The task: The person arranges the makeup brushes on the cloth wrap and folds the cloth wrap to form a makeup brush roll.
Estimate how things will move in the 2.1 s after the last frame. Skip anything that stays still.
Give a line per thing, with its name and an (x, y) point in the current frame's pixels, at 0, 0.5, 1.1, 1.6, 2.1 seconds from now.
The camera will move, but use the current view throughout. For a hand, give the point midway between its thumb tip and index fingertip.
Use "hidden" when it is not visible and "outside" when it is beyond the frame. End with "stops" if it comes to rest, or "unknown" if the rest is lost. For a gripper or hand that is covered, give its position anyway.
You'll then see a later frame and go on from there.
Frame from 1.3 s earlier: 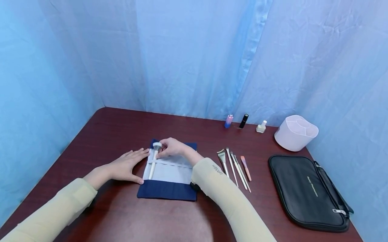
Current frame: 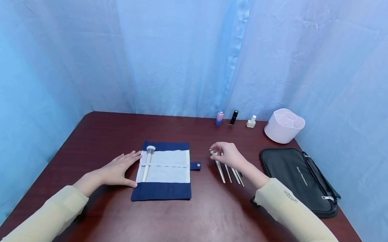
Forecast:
wide gold contour brush: (219, 166) (218, 164) (214, 162) (202, 149) (181, 136)
right hand: (214, 153) (216, 156) (209, 154) (199, 139) (178, 126)

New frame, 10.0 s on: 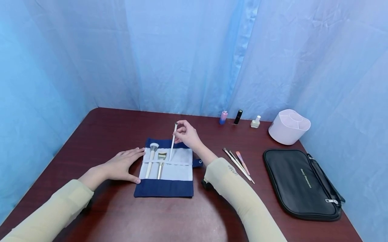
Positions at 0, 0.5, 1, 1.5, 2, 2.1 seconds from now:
thin white makeup brush: (173, 142) (172, 153) (170, 160) (167, 165) stops
right hand: (178, 128) (178, 137) (176, 147) (173, 155) (178, 148) (181, 146)

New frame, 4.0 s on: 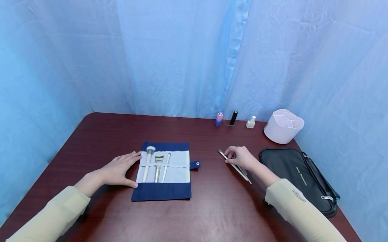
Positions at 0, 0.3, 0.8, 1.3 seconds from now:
white eyeshadow brush with brown bristles: (233, 165) (232, 165) (228, 161) (220, 149)
right hand: (228, 158) (227, 158) (223, 153) (216, 141)

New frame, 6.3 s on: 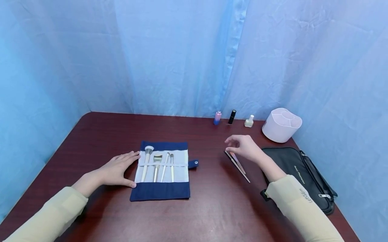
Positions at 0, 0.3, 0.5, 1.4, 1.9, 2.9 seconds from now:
slim beige detail brush: (237, 167) (237, 167) (237, 166) (236, 165) (230, 161) (203, 137)
right hand: (229, 146) (231, 154) (231, 155) (228, 156) (223, 149) (205, 123)

